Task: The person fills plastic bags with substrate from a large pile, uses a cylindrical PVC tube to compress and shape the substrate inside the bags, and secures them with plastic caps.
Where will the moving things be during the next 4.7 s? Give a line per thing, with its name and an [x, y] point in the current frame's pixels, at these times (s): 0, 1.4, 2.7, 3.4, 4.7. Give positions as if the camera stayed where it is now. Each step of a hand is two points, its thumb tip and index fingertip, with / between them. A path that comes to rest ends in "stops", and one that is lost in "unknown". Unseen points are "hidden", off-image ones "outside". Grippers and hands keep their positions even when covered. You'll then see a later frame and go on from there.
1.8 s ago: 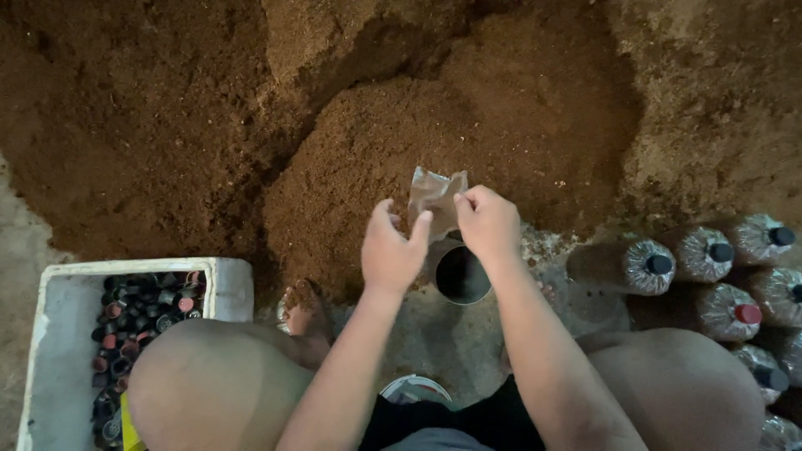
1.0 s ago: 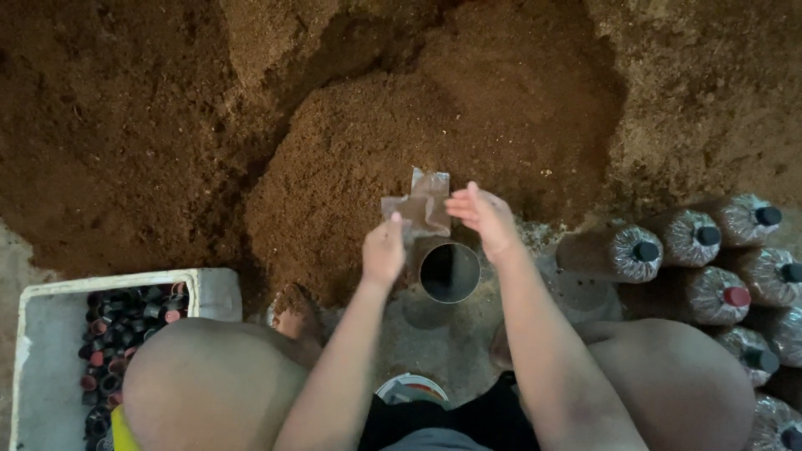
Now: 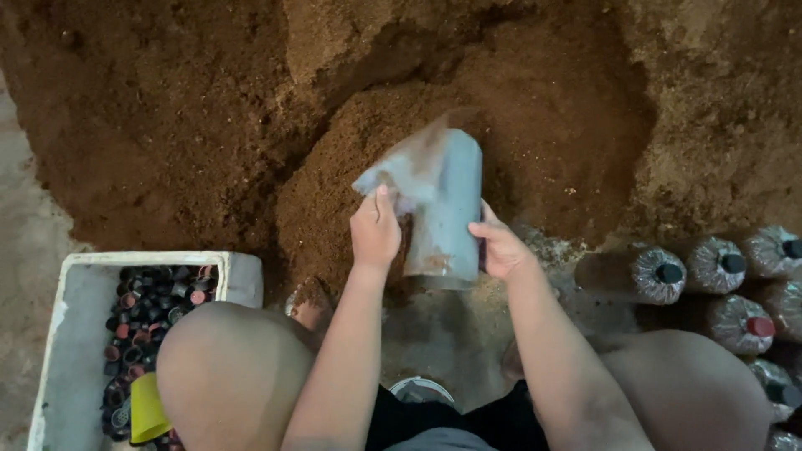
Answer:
gray PVC tube: [449, 210] [454, 253] [444, 276] [442, 257] [438, 248]
clear plastic bag: [403, 169] [397, 163] [421, 186] [426, 150] [425, 137]
left hand: [380, 185]/[389, 190] [388, 197]/[388, 206] [449, 237]/[417, 195] [434, 209]/[387, 173] [384, 184]/[389, 166]
right hand: [463, 225]/[466, 194] [431, 261]/[470, 179] [470, 204]/[459, 192] [483, 180]/[466, 169] [438, 204]/[474, 168]

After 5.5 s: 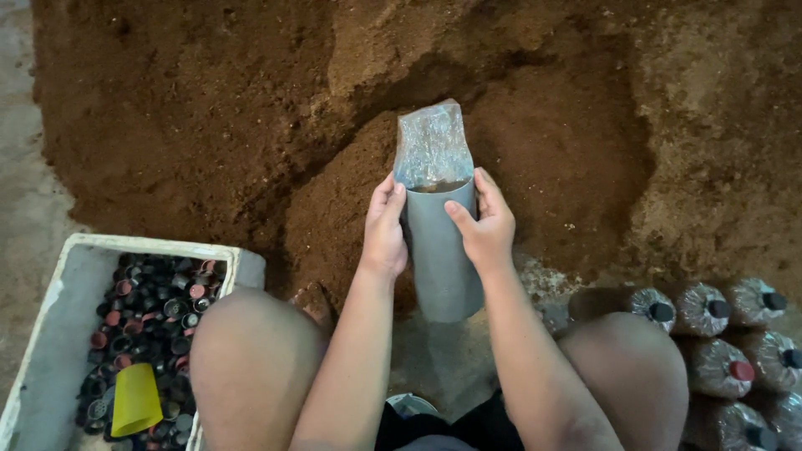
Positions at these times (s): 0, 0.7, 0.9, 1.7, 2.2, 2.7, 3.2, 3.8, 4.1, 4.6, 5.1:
clear plastic bag: [432, 145] [424, 140] [424, 148] [430, 152] [427, 154] [430, 159] [428, 163] [433, 163] [426, 156] [453, 154] [460, 157]
left hand: [400, 187]/[399, 171] [397, 188]/[388, 171] [402, 190]/[393, 176] [423, 192]/[403, 180] [419, 190]/[399, 182] [427, 200]/[397, 179] [419, 196]/[396, 184] [425, 198]/[394, 183] [403, 191]/[385, 173] [418, 201]/[417, 177] [429, 207]/[428, 184]
right hand: [449, 207]/[479, 174] [444, 201]/[471, 171] [439, 204]/[468, 176] [442, 208]/[468, 186] [437, 211]/[462, 191] [463, 194]/[471, 181] [460, 188]/[459, 174] [466, 177]/[468, 177] [474, 188]/[468, 170] [491, 195]/[486, 189] [509, 191]/[496, 182]

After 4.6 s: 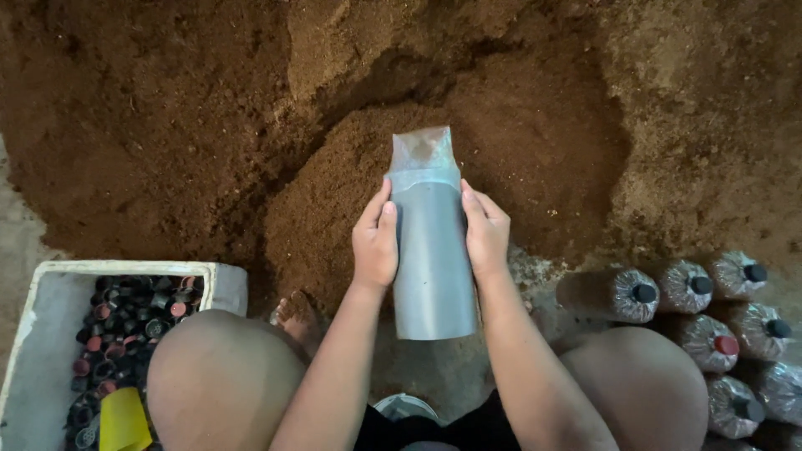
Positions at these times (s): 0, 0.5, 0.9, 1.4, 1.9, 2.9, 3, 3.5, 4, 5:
gray PVC tube: [430, 256] [434, 258] [437, 256] [438, 259] [429, 255] [396, 221] [416, 219] [448, 307] [455, 279] [434, 188]
clear plastic bag: [422, 153] [429, 156] [428, 154] [431, 157] [452, 170] [428, 303] [429, 307] [457, 381] [462, 353] [439, 278]
left hand: [388, 204]/[386, 179] [400, 209]/[398, 186] [420, 214]/[411, 175] [414, 214]/[406, 183] [454, 262]/[391, 208] [386, 233]/[425, 221] [389, 221]/[417, 194] [445, 338]/[441, 338] [468, 322]/[439, 313] [453, 230]/[425, 212]
right hand: [464, 192]/[461, 185] [480, 187]/[469, 178] [479, 182]/[480, 166] [465, 186]/[471, 168] [444, 193]/[480, 181] [401, 290]/[432, 226] [407, 273]/[437, 233] [451, 339]/[473, 342] [455, 313]/[485, 307] [434, 234]/[451, 208]

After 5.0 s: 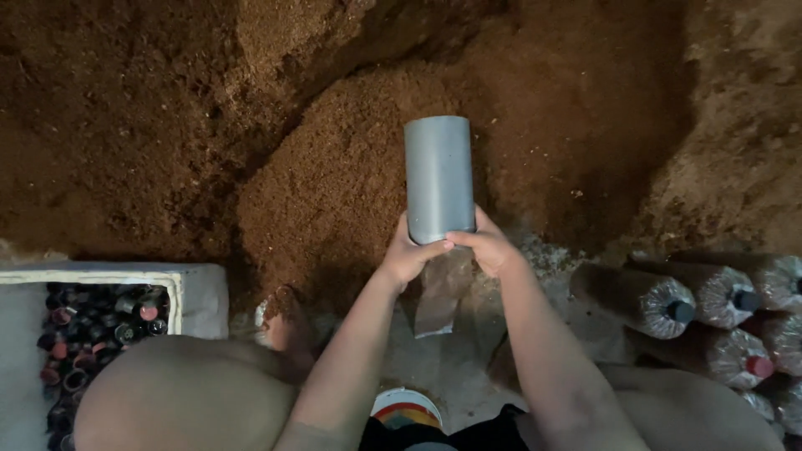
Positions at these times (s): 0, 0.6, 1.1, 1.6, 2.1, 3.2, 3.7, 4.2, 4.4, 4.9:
gray PVC tube: [440, 179] [463, 189] [510, 215] [469, 218] [449, 293] [433, 226] [427, 193] [444, 197] [456, 203] [512, 210]
clear plastic bag: [442, 291] [457, 301] [460, 329] [462, 350] [465, 369] [455, 325] [448, 293] [453, 294] [458, 303] [468, 348]
left hand: [463, 244]/[428, 208] [482, 316]/[442, 221] [492, 362]/[448, 222] [506, 347]/[455, 252] [469, 339]/[453, 343] [462, 263]/[438, 272] [440, 231]/[422, 246] [492, 269]/[439, 231] [491, 301]/[435, 230] [512, 349]/[453, 228]
right hand: [438, 238]/[458, 198] [453, 289]/[486, 199] [455, 316]/[489, 220] [451, 301]/[482, 232] [447, 340]/[476, 325] [436, 269]/[456, 252] [425, 236]/[444, 224] [442, 256]/[465, 213] [493, 261]/[485, 212] [575, 254]/[523, 200]

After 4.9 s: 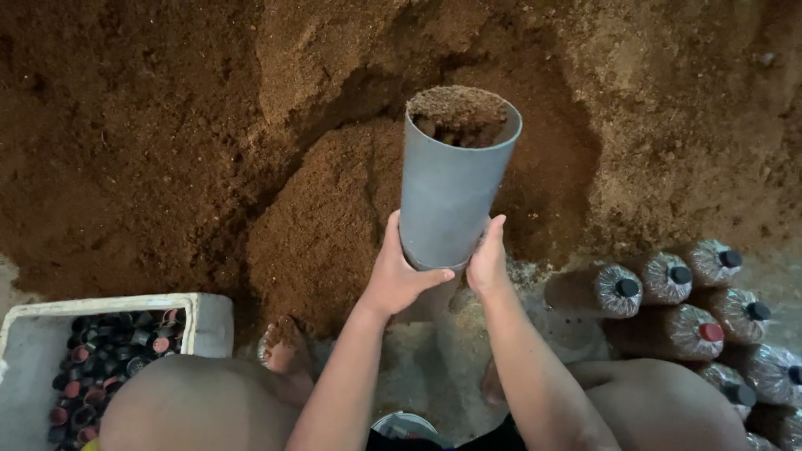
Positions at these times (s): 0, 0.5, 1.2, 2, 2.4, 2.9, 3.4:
gray PVC tube: [451, 182] [478, 187] [447, 184] [421, 321] [406, 295] [394, 276] [376, 238]
clear plastic bag: [436, 296] [440, 293] [447, 290] [446, 386] [435, 367] [425, 345] [413, 329]
left hand: [462, 271]/[413, 202] [469, 278]/[421, 204] [468, 269]/[406, 207] [447, 348]/[435, 373] [427, 329]/[421, 345] [423, 307]/[405, 313] [402, 273]/[377, 271]
right hand: [500, 205]/[466, 186] [513, 207]/[482, 184] [501, 212]/[462, 187] [446, 355]/[462, 355] [420, 327]/[447, 320] [397, 306]/[432, 294] [379, 274]/[401, 255]

